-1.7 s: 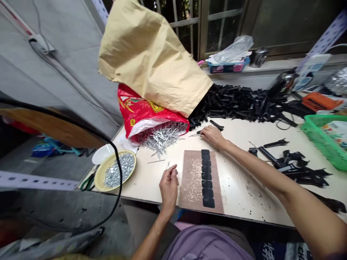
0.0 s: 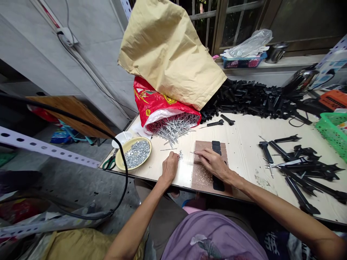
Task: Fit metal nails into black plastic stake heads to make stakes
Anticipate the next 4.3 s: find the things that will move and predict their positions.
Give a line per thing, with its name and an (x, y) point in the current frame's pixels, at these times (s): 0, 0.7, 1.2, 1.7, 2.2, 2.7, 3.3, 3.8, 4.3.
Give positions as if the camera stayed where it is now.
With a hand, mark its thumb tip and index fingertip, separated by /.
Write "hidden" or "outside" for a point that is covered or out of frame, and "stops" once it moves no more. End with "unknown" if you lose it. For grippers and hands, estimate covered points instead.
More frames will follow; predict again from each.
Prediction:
black plastic stake with nail: (209, 157) (215, 157) (222, 157) (224, 159) (225, 162) (224, 163) (248, 165) (247, 154) (248, 156)
left hand: (178, 158)/(179, 159) (192, 153)/(191, 154) (198, 153)/(196, 154) (197, 153)/(198, 155) (199, 156)/(200, 157) (201, 156)/(201, 160) (209, 152)/(210, 148) stops
right hand: (201, 157)/(194, 153) (202, 156)/(197, 153) (207, 157)/(202, 154) (207, 157)/(204, 157) (207, 158)/(207, 161) (208, 160)/(205, 159) (227, 164)/(223, 167) (227, 157)/(223, 161) (228, 166)/(225, 169)

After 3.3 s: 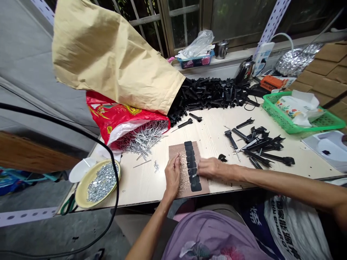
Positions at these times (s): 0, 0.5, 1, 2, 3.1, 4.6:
black plastic stake with nail: (213, 162) (209, 153) (211, 156) hidden hidden hidden
black plastic stake with nail: (184, 123) (184, 123) (184, 123) (188, 128) (197, 170) (201, 161)
left hand: (179, 159)/(181, 154) (178, 159)/(181, 155) (178, 159)/(179, 155) (146, 176)/(148, 172) (168, 167)/(170, 167) (180, 158)/(182, 159)
right hand: (198, 166)/(196, 169) (196, 158)/(195, 162) (199, 167)/(198, 171) (177, 132)/(177, 132) (179, 171)/(175, 169) (188, 158)/(186, 159)

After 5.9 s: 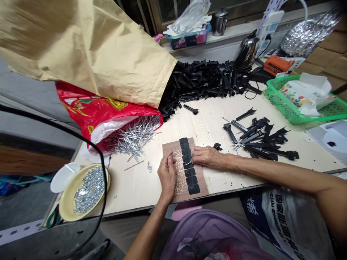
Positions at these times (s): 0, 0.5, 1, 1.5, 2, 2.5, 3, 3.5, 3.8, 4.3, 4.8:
black plastic stake with nail: (207, 153) (209, 161) hidden hidden hidden hidden hidden hidden hidden hidden hidden
black plastic stake head: (191, 109) (191, 109) (190, 109) (181, 139) (172, 130) (175, 130) hidden hidden hidden hidden hidden
left hand: (172, 157)/(173, 152) (171, 158)/(172, 152) (169, 157)/(170, 152) (176, 138)/(175, 130) (171, 121)/(176, 122) (174, 120)/(176, 120) (170, 120)/(170, 119) (170, 120)/(170, 119) (170, 121)/(168, 120) (172, 120)/(168, 118) (171, 129)/(169, 124)
right hand: (194, 163)/(195, 165) (197, 169)/(197, 173) (195, 112)/(197, 113) (176, 125)/(178, 130) (174, 102)/(172, 99) (184, 114)/(187, 111) (171, 112)/(174, 116) (176, 120)/(174, 119) (173, 109)/(167, 106) (179, 103)/(179, 105) (176, 142)/(166, 129)

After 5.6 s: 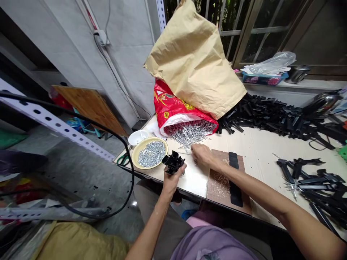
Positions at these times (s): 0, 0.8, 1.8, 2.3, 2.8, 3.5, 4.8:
bunch of black plastic stake heads: (173, 163) (185, 160) (178, 152) (182, 150) (178, 151) (185, 149) (184, 146)
long metal nail: (185, 153) (186, 144) hidden hidden hidden hidden hidden
long metal nail: hidden hidden (195, 127) (190, 143) hidden hidden hidden
long metal nail: hidden hidden hidden hidden (191, 139) (199, 130) hidden
left hand: (185, 166)/(180, 161) (194, 166)/(189, 158) (189, 156)/(186, 155) (193, 156)/(188, 150) (190, 156)/(186, 152) (193, 154)/(188, 149) (193, 151)/(188, 145)
right hand: (195, 151)/(192, 151) (198, 147)/(192, 145) (192, 135)/(194, 132) (189, 146)/(191, 147) (192, 138)/(195, 142) (200, 136)/(199, 134) (202, 131)/(201, 131)

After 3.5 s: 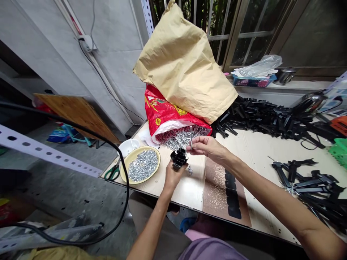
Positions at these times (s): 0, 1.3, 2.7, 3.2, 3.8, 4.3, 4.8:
bunch of black plastic stake heads: (179, 159) (177, 156) (184, 152) (179, 149) (169, 147) (175, 146) (184, 150)
left hand: (187, 164)/(181, 158) (187, 162)/(181, 155) (196, 157)/(190, 151) (191, 154)/(186, 150) (182, 148)/(178, 148) (186, 150)/(182, 150) (195, 155)/(190, 151)
right hand: (192, 147)/(191, 144) (196, 138)/(195, 138) (181, 139)/(177, 139) (187, 128)/(183, 121) (194, 141)/(193, 139) (196, 146)/(193, 141) (185, 143)/(186, 144)

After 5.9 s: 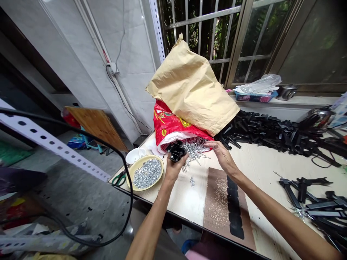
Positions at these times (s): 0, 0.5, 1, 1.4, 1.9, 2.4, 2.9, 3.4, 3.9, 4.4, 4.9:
bunch of black plastic stake heads: (176, 151) (181, 150) (204, 153) (209, 148) (225, 156) stops
black plastic stake with nail: hidden hidden hidden hidden hidden hidden (234, 176) (227, 189) (229, 196) (230, 192) (231, 192)
left hand: (189, 157)/(184, 152) (191, 152)/(188, 150) (210, 151)/(207, 149) (221, 150)/(218, 146) (229, 163)/(227, 149) (262, 182)/(277, 174) (194, 188)/(194, 184) (194, 188)/(196, 187) (194, 188)/(196, 189) (198, 182)/(200, 182) (197, 178)/(197, 180)
right hand: (215, 147)/(204, 146) (220, 155)/(212, 155) (215, 153)/(205, 147) (212, 158)/(211, 149) (258, 161)/(258, 156) unknown

